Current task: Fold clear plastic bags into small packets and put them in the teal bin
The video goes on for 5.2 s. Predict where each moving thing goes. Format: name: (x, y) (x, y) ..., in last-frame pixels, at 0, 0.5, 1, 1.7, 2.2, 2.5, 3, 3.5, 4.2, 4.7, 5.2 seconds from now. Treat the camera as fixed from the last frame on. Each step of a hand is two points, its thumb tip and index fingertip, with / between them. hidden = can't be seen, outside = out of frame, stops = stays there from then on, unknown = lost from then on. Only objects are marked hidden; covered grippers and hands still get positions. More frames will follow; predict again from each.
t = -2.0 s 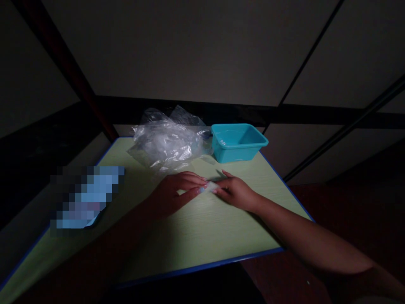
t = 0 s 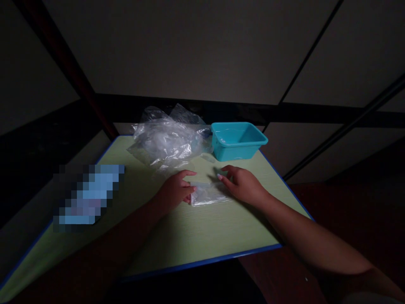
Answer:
small folded clear plastic bag: (209, 194) (204, 197) (203, 201) (201, 206) (204, 205) (208, 202) (208, 200) (211, 200) (213, 198) stops
left hand: (199, 189)/(197, 176) (194, 202)/(199, 181) (186, 202)/(198, 198) (193, 208)/(205, 202) (191, 205)/(200, 205) (200, 206)/(205, 206) (202, 202)/(204, 195) (202, 198)/(195, 202) (203, 200)/(207, 187) stops
right hand: (219, 177)/(219, 172) (208, 221)/(205, 187) (208, 223)/(201, 191) (208, 228)/(197, 195) (209, 225)/(197, 193) (205, 220)/(208, 200) (214, 206)/(219, 212) (215, 198)/(218, 203) (217, 190)/(221, 197) (217, 190)/(218, 193) (218, 190)/(214, 186)

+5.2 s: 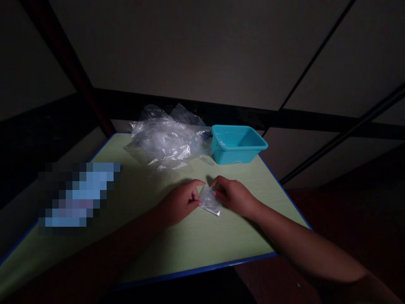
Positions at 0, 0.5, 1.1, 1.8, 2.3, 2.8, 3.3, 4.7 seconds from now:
left hand: (200, 202)/(206, 188) (198, 201)/(206, 192) (199, 201)/(206, 192) (198, 201)/(205, 195) (198, 201)/(204, 194) (208, 210)/(212, 205) (203, 225)/(216, 213) (191, 190)/(188, 187)
right hand: (216, 194)/(212, 189) (216, 192)/(211, 189) (218, 191)/(212, 187) (214, 190)/(210, 186) (214, 191)/(208, 188) (211, 191)/(208, 184) (213, 192)/(205, 176) (207, 223)/(193, 197)

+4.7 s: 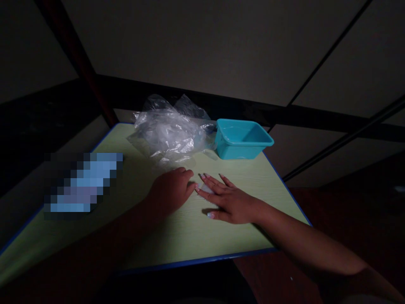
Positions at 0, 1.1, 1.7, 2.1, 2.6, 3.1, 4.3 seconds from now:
left hand: (193, 184)/(191, 180) (208, 228)/(221, 202) (208, 232)/(221, 209) (207, 184)/(203, 192) (207, 216)/(217, 197) (203, 211)/(210, 199) (191, 180)/(196, 174)
right hand: (208, 217)/(196, 190) (217, 186)/(206, 166) (209, 202)/(198, 178) (207, 204)/(198, 180) (219, 182)/(209, 163) (210, 202)/(200, 178) (207, 206)/(198, 179)

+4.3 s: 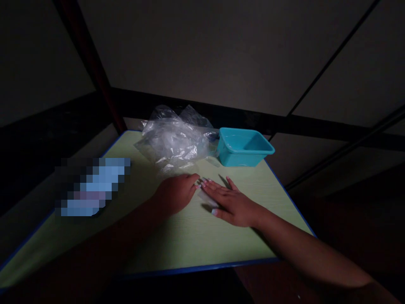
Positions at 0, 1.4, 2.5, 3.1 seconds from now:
small folded clear plastic bag: (206, 197) (213, 195) (210, 195) (214, 187)
left hand: (195, 186)/(199, 180) (197, 208)/(210, 196) (203, 195)/(198, 191) (211, 187)/(208, 189)
right hand: (210, 212)/(201, 185) (210, 204)/(206, 179) (213, 187)/(213, 185) (216, 178)/(222, 179)

